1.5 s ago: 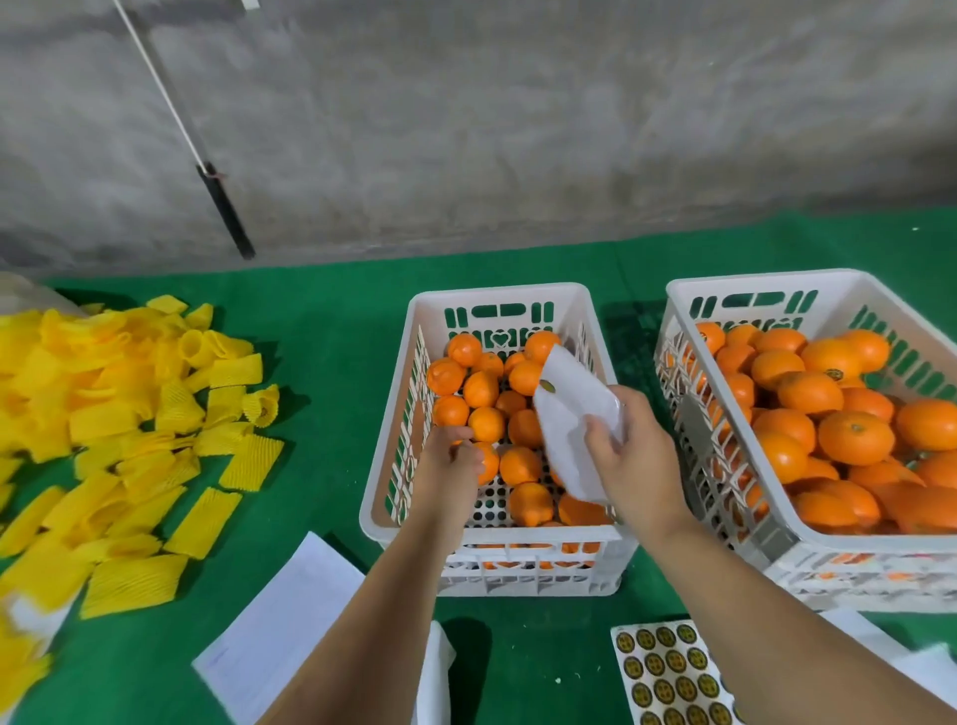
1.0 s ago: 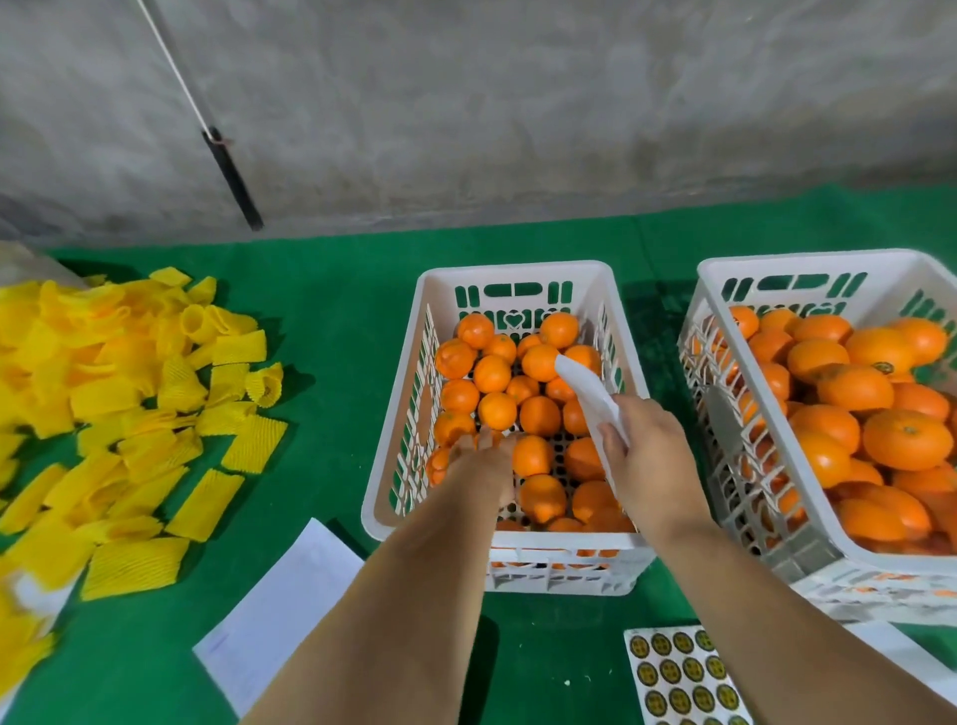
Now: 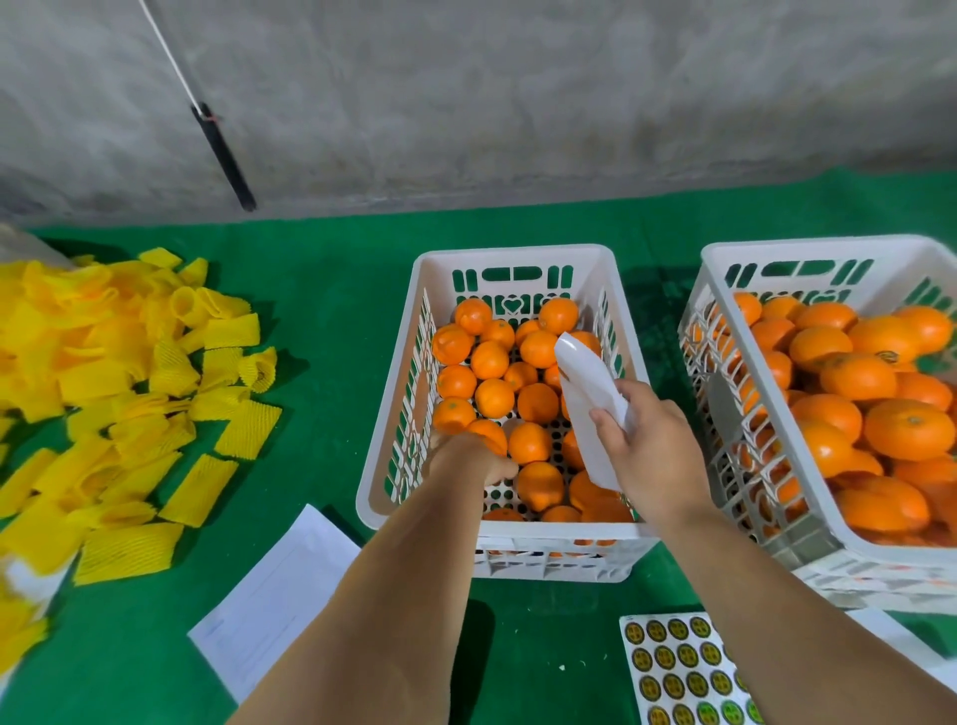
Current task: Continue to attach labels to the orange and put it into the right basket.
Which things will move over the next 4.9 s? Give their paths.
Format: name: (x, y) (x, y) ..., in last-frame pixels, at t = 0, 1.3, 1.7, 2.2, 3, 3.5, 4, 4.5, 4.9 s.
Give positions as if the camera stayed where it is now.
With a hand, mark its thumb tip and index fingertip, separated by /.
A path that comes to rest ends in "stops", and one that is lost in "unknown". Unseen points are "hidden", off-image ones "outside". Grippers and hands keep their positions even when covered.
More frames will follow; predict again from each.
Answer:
white label backing sheet: (591, 407) (638, 430) hidden hidden hidden outside outside (654, 607) (614, 515)
orange: hidden (439, 367) (458, 406) (405, 408) (471, 405) (498, 417) (591, 425) (844, 381) (828, 418)
left hand: (516, 469)/(470, 455) (467, 459)/(458, 313) unknown
right hand: (599, 408)/(614, 379) (714, 306)/(769, 175) unknown

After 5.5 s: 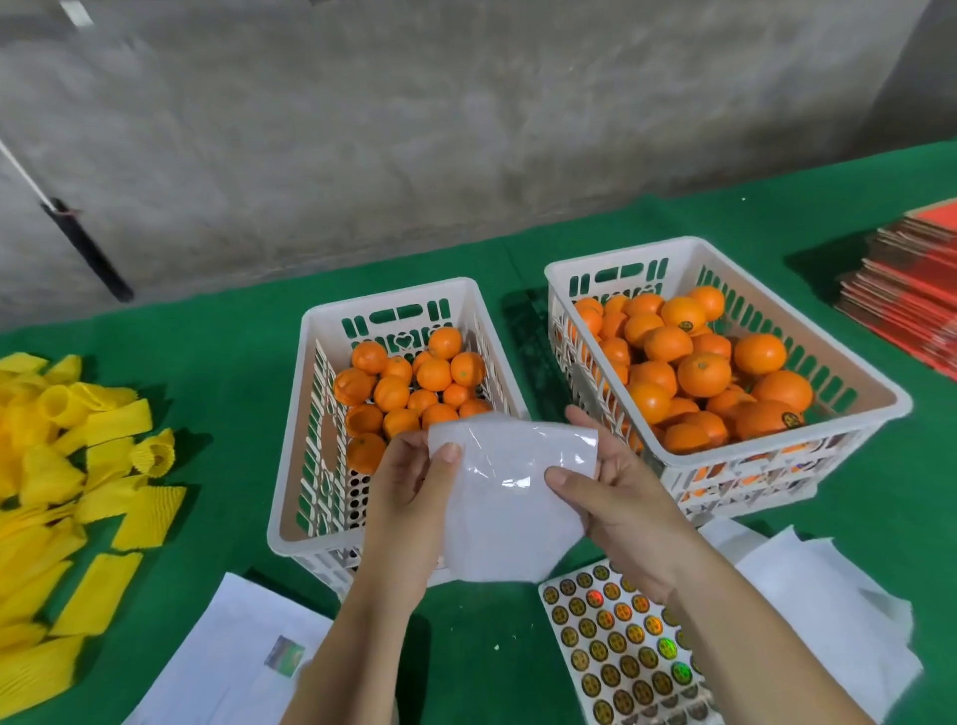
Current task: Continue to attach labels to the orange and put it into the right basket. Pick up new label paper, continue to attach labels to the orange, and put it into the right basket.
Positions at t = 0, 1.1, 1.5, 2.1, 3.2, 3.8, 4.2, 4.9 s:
white label backing sheet: (508, 501) (782, 592) stops
sheet of round holographic labels: (621, 643) (640, 634) (611, 645) (630, 573) (419, 389) (413, 383) (416, 386) hidden
orange: hidden hidden hidden hidden hidden hidden (361, 394) (232, 372)
left hand: (453, 444)/(455, 439) (629, 665)/(559, 556) (563, 615)/(554, 603) (552, 551)/(573, 548) (378, 475)/(374, 454) (377, 477)/(368, 436) (368, 373)/(365, 396) (223, 403)/(252, 335)
right hand: (539, 483)/(564, 414) (629, 665)/(679, 595) (623, 651)/(660, 603) (683, 554)/(701, 540) (480, 390)/(469, 395) (477, 397)/(466, 398) (478, 392)/(468, 398) (475, 314)/(455, 306)

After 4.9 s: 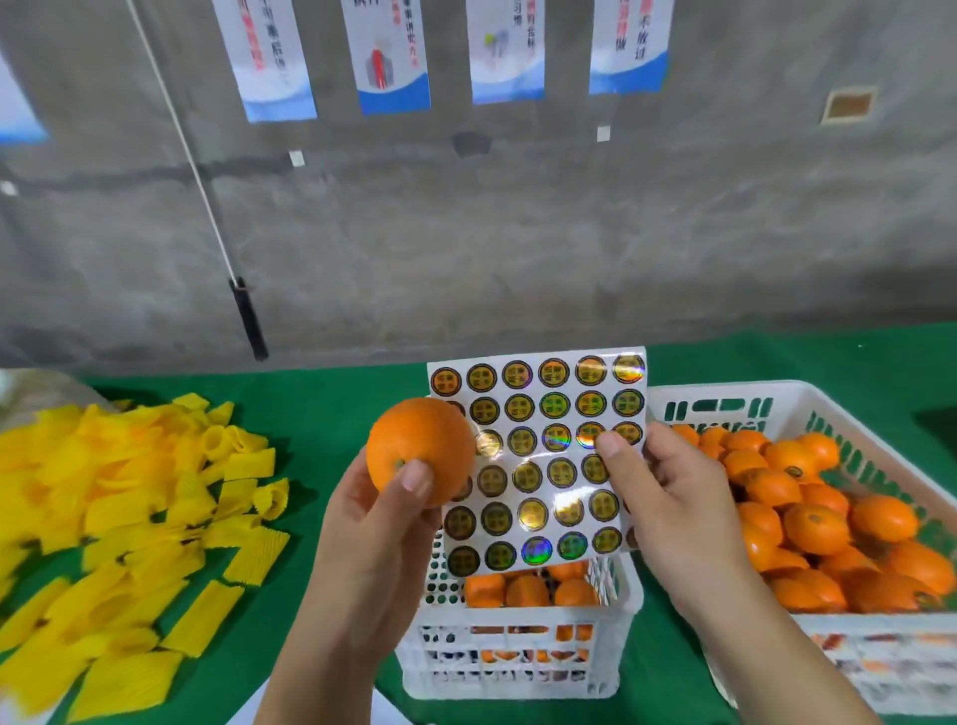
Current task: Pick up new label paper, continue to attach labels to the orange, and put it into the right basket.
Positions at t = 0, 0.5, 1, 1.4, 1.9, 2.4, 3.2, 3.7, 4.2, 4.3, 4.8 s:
sheet of round holographic labels: (538, 460) (573, 590) (596, 549) (543, 453) (587, 491) (569, 636) (568, 569) (573, 557) (530, 540) (553, 510) (551, 514)
orange: (420, 450) (477, 502) (515, 514) (490, 483) (520, 500) (536, 517) (708, 520) (713, 423) stops
left hand: (444, 475)/(437, 425) (551, 600)/(466, 440) (581, 613)/(486, 410) (573, 556)/(480, 440) (590, 580)/(508, 443) (621, 609)/(509, 425) (508, 541)/(512, 527) (518, 534)/(528, 517) (469, 527)/(481, 527) (468, 524)/(479, 531) (486, 575)/(494, 534)
right hand: (611, 437)/(592, 428) (531, 472)/(499, 423) (559, 409)/(543, 423) (547, 491)/(523, 464) (537, 521)/(530, 473) (604, 476)/(551, 493) (739, 464)/(717, 480) (699, 491)/(702, 494) (578, 527)/(575, 541) (600, 517)/(595, 533) (587, 518)/(589, 536)

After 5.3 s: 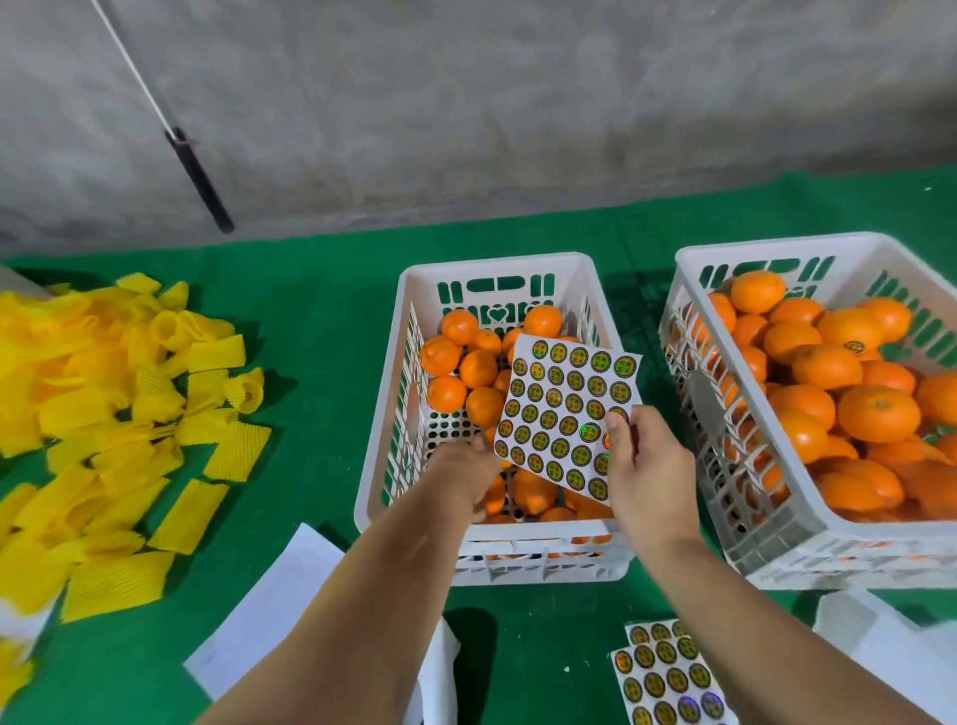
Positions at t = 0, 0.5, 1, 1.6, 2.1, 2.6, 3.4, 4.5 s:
sheet of round holographic labels: (565, 417) (543, 424) (577, 503) (640, 661) (656, 651) (706, 697) outside hidden
orange with dark blemish: (489, 492) (421, 397) (460, 513) (532, 591) (544, 593) (573, 632) (300, 568) (295, 500)
left hand: (495, 471)/(481, 448) (404, 374)/(476, 392) (519, 569)/(477, 442) (589, 692)/(507, 509) (585, 701)/(504, 493) outside/(525, 546) outside/(40, 583) unknown
right hand: (614, 418)/(614, 446) (605, 418)/(611, 449) (655, 483)/(651, 469) (545, 524)/(508, 469) (540, 516)/(530, 504) (581, 564)/(576, 540) (236, 516)/(222, 466) unknown

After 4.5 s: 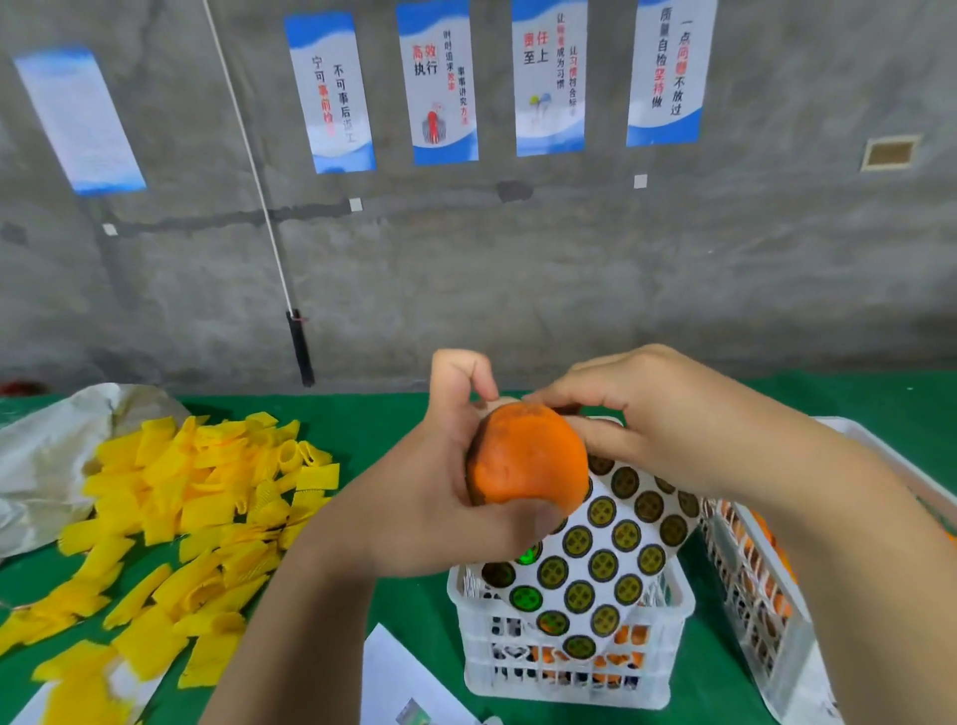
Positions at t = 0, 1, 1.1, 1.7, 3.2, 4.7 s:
sheet of round holographic labels: (595, 531) (593, 505) (595, 499) (584, 409) (524, 541) (534, 500)
orange with dark blemish: (526, 459) (528, 467) (530, 463) (552, 486) (884, 502) (884, 502)
orange: hidden hidden hidden hidden (612, 565) (530, 542)
left hand: (548, 503)/(490, 406) (590, 493)/(539, 380) (600, 479)/(563, 385) (620, 498)/(577, 408) (501, 528)/(499, 531) (548, 541)/(530, 517)
right hand: (543, 424)/(512, 404) (578, 423)/(560, 407) (588, 433)/(564, 410) (611, 416)/(583, 424) (628, 604)/(603, 558) (533, 557)/(535, 508)

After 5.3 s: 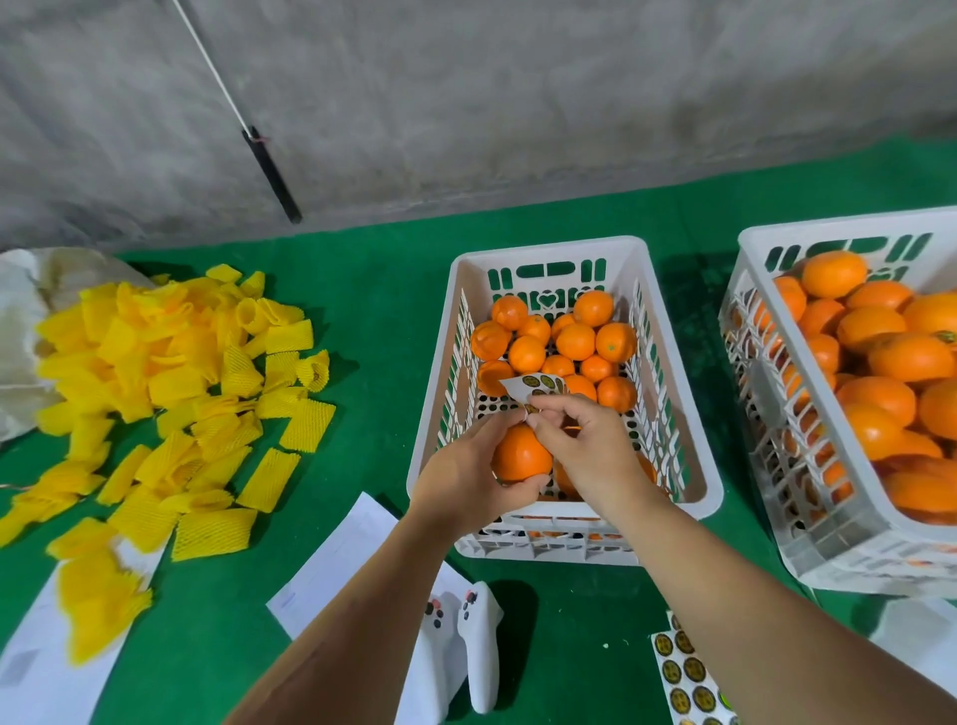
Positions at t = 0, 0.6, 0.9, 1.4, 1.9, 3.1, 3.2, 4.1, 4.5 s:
sheet of round holographic labels: (538, 392) (536, 396) (540, 388) (510, 385) (512, 386) (523, 433) (524, 433) (512, 427) (515, 430)
orange: (520, 451) (522, 459) (520, 457) (503, 437) (509, 439) (757, 334) (841, 313) hidden hidden
left hand: (546, 480)/(524, 410) (545, 487)/(526, 415) (545, 482)/(528, 406) (544, 456)/(494, 375) (539, 459)/(494, 380) (486, 423)/(491, 433) stops
right hand: (533, 418)/(529, 398) (539, 424)/(531, 404) (542, 416)/(532, 398) (525, 442)/(519, 434) (509, 424)/(530, 410) (716, 334)/(768, 293) (796, 317)/(864, 279) (624, 476)/(598, 435) (617, 478)/(610, 455)

